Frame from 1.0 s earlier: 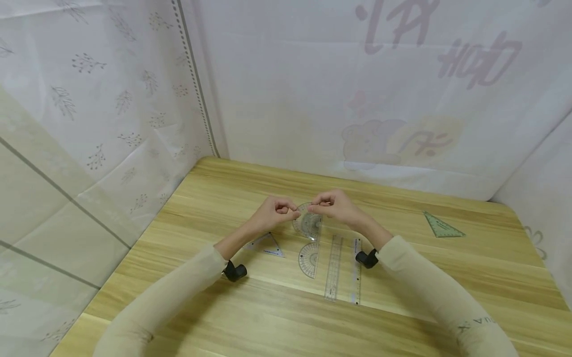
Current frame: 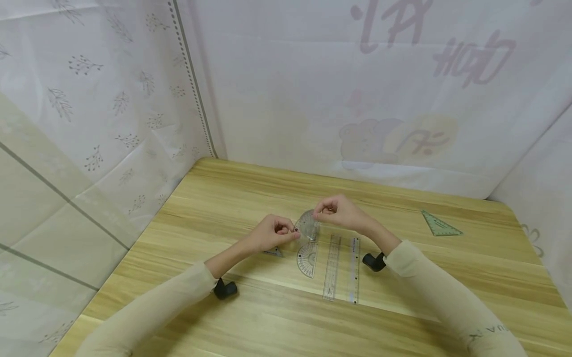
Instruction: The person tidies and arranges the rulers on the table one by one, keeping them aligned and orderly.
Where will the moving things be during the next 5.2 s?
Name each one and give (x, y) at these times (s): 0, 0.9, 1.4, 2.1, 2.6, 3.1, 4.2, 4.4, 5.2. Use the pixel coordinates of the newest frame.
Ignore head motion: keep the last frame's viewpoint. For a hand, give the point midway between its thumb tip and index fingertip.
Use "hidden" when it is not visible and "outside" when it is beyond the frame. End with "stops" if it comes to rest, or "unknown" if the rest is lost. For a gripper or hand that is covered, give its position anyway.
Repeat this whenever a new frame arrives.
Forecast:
clear plastic protractor: (307, 228) (302, 247) (299, 257) (295, 268) (292, 276) (294, 282) (293, 293) stops
left hand: (289, 239) (283, 254) (280, 262) (275, 275) (271, 282) (274, 287) (276, 295) stops
right hand: (307, 219) (306, 233) (303, 242) (299, 253) (295, 261) (296, 266) (298, 278) stops

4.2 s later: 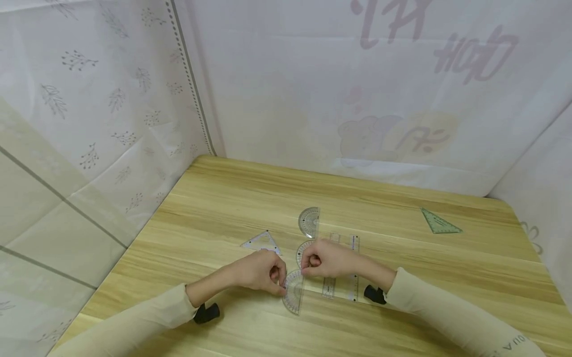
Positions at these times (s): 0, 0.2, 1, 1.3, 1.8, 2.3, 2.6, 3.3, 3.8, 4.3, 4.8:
left hand: (275, 293) (275, 294) (274, 291) (274, 293) (275, 293) (276, 292) (276, 292) (283, 279) (305, 248) (325, 230) (334, 217)
right hand: (297, 277) (297, 277) (296, 279) (296, 279) (297, 281) (297, 282) (297, 282) (307, 275) (336, 261) (357, 238) (383, 234)

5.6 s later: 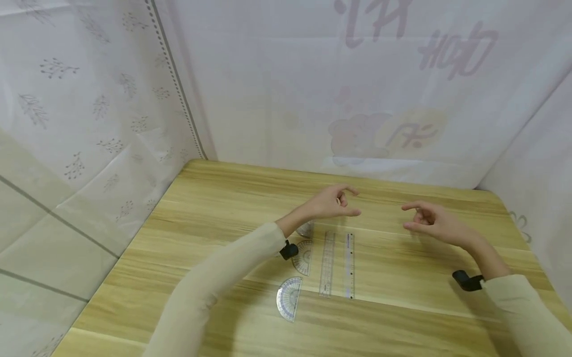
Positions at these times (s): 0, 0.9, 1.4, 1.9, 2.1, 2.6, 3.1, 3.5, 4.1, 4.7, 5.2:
left hand: (354, 204) (383, 205) (393, 207) (398, 210) (403, 212) (413, 213) (414, 216) (412, 216) stops
right hand: (400, 218) (422, 215) (433, 216) (439, 220) (439, 221) (440, 221) (438, 223) (435, 221) (438, 223) stops

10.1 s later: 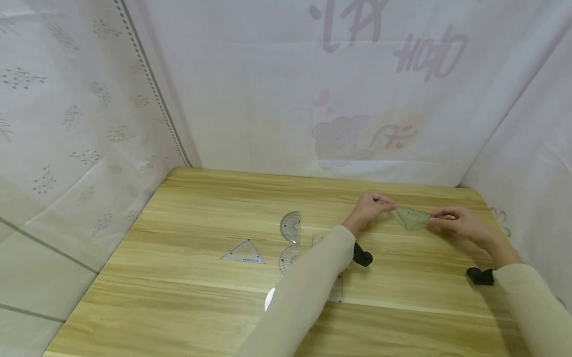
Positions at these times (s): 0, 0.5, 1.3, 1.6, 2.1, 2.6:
green triangle ruler: (412, 217) (414, 205) (388, 198) (375, 198) (353, 199) hidden
left hand: (391, 207) (390, 193) (365, 188) (351, 190) (328, 192) unknown
right hand: (425, 221) (430, 210) (403, 202) (389, 200) (365, 200) unknown

